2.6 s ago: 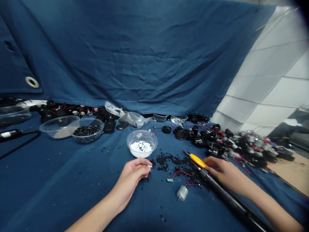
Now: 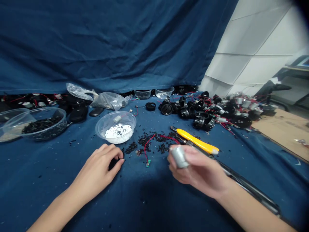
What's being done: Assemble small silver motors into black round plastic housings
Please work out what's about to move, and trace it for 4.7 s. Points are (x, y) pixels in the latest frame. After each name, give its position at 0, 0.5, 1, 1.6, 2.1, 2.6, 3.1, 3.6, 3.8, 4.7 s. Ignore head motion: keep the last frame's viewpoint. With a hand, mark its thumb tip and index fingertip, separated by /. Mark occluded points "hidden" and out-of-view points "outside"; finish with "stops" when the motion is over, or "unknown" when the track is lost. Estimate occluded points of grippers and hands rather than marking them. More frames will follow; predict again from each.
small silver motor with red and black wires: (180, 157) (180, 163) (175, 156) (182, 146) (187, 142) (171, 150) (179, 145) (162, 161) (155, 174) (151, 179)
small white plastic shaft tip: hidden hidden (120, 157) hidden hidden hidden hidden (138, 181) (138, 177) (143, 183)
left hand: (125, 158)/(122, 161) (126, 159)/(119, 164) (123, 153)/(119, 153) (122, 156)/(116, 159) (113, 153)/(112, 153) (99, 155)/(97, 160) (99, 152)/(100, 153) (141, 177)/(142, 181) (141, 171)/(142, 172) (146, 176)/(147, 179)
right hand: (184, 156)/(182, 168) (176, 171)/(170, 175) (169, 157)/(175, 167) (192, 152)/(182, 159) (192, 149)/(182, 156) (182, 153)/(176, 160) (187, 146)/(176, 153) (163, 174)/(162, 169) (152, 196)/(153, 180) (149, 204)/(147, 187)

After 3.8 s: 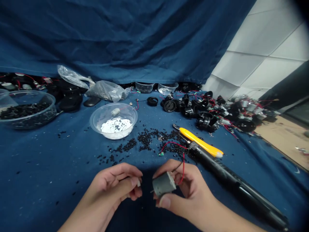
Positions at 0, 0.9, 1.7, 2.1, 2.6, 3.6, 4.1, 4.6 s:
small silver motor with red and black wires: (164, 184) (157, 189) (157, 192) (154, 194) (152, 194) (149, 196) (148, 193) (156, 177)
small white plastic shaft tip: (139, 183) (144, 190) hidden hidden hidden hidden hidden hidden
left hand: (142, 176)/(142, 177) (147, 182)/(147, 184) (148, 197)/(152, 181) (146, 197)/(153, 180) (143, 197)/(150, 177) (140, 198)/(148, 188) (137, 199)/(147, 191) (142, 189)/(151, 174)
right hand: (155, 208)/(156, 187) (149, 216)/(148, 196) (151, 210)/(153, 200) (152, 209)/(158, 211) (152, 210)/(154, 209) (145, 209)/(144, 203) (143, 209)/(145, 202) (152, 185)/(159, 187)

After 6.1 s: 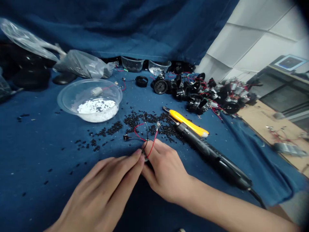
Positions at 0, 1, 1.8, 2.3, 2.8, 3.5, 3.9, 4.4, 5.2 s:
small silver motor with red and black wires: (145, 157) (143, 153) (142, 152) (161, 159) (152, 166) (185, 124) (195, 117) (177, 140) (154, 163)
black round plastic housing: (160, 86) (160, 86) (160, 86) (160, 86) (160, 86) (161, 85) (156, 80) (91, 172) (131, 183)
small white plastic shaft tip: hidden hidden hidden (155, 173) (144, 177) (173, 132) (184, 121) (164, 144) (139, 165)
left hand: (122, 185)/(143, 168) (125, 175)/(142, 164) (128, 169)/(143, 160) (151, 164)/(161, 153) (147, 172)/(155, 162) (167, 90)/(166, 80) (168, 83)/(163, 78) (81, 142)/(113, 154) (130, 173)/(140, 152)
right hand: (139, 161)/(143, 165) (134, 160)/(141, 159) (134, 161)/(140, 157) (166, 150)/(161, 164) (156, 152)/(148, 175) (175, 122)/(180, 136) (191, 111)/(189, 129) (166, 143)/(172, 135) (151, 175)/(155, 156)

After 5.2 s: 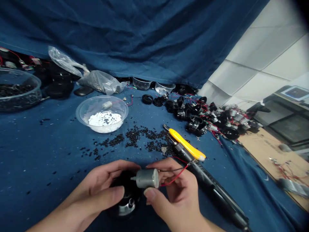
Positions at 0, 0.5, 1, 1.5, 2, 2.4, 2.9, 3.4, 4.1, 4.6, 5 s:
small silver motor with red and black wires: (147, 179) (153, 181) (139, 190) (134, 192) (133, 194) (138, 179) (143, 177) (143, 181) (152, 174) hidden hidden
black round plastic housing: (124, 195) (125, 187) (121, 190) (118, 192) (118, 193) (119, 188) (122, 190) (127, 195) (136, 186) (137, 190) (137, 195)
small white plastic shaft tip: (133, 179) (140, 182) hidden hidden hidden hidden hidden hidden (137, 183) (137, 187) (138, 191)
left hand: (125, 184)/(136, 166) (132, 205)/(138, 167) (134, 200)/(139, 169) (132, 196)/(140, 169) (130, 194)/(141, 168) (131, 193)/(136, 162) (139, 212)/(136, 169) (136, 225)/(134, 172) (136, 193)/(132, 162) (141, 197)/(145, 170) (141, 218)/(145, 174)
right hand: (143, 190)/(148, 172) (152, 194)/(152, 173) (145, 200)/(137, 186) (137, 207)/(129, 188) (127, 209)/(129, 195) (133, 193)/(137, 180) (138, 192)/(146, 176) (135, 197)/(143, 182) (153, 173)/(147, 180) (139, 183)/(141, 182) (135, 200)/(138, 199)

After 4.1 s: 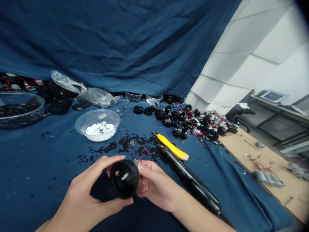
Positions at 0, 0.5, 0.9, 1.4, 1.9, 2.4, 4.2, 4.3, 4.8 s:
black round plastic housing: (125, 179) (126, 183) (126, 186) (120, 204) (118, 206) (116, 210) (132, 213) (131, 213) (129, 219)
small white plastic shaft tip: (125, 177) (126, 180) (127, 183) (122, 199) (119, 200) (117, 203) (133, 208) (132, 207) (130, 212)
left hand: (125, 186)/(122, 160) (129, 189)/(131, 166) (128, 203)/(131, 167) outside/(135, 179) (132, 218)/(134, 182) (129, 218)/(129, 180) (146, 227)/(144, 183) outside/(143, 182) outside/(147, 184)
right hand: (136, 166)/(134, 175) (127, 177)/(130, 179) (125, 193)/(127, 191) (118, 207)/(111, 192) (112, 208)/(119, 204) (108, 218)/(106, 190) (112, 225)/(103, 195) (113, 226)/(102, 195) outside/(104, 196)

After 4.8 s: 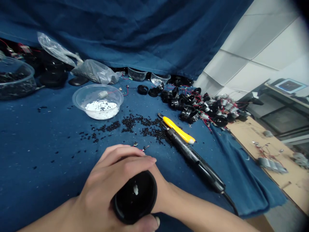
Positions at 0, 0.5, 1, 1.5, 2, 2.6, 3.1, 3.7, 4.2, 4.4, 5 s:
small silver motor with red and black wires: hidden hidden hidden hidden (69, 137) (72, 145) (78, 146) (78, 147) (78, 148) (78, 148) (80, 149)
black round plastic housing: (135, 196) (140, 196) (146, 199) (103, 159) (58, 117) (74, 128) (80, 130) (80, 131) (78, 132) (78, 131) (81, 134)
small white plastic shaft tip: (136, 189) (140, 190) (146, 193) (107, 155) hidden hidden hidden hidden hidden hidden hidden
black electric screwdriver: (195, 159) (195, 159) (195, 159) (195, 159) (194, 159) (177, 175) (171, 173) stops
left hand: (155, 217)/(154, 164) (155, 207)/(157, 163) (159, 221)/(166, 168) (130, 161)/(119, 125) (60, 100)/(87, 106) (79, 117)/(98, 119) (87, 119)/(102, 120) (89, 120)/(101, 121) (92, 123)/(102, 121) (91, 123)/(102, 121) (95, 125)/(104, 123)
right hand: (118, 206)/(107, 173) (120, 204)/(109, 173) (128, 213)/(109, 175) (122, 191)/(118, 151) (174, 137)/(177, 133) (158, 158)/(163, 154) (143, 131)/(145, 132) (138, 138)/(135, 142) (137, 140)/(135, 144) (135, 140)/(134, 144) (137, 145)/(136, 147)

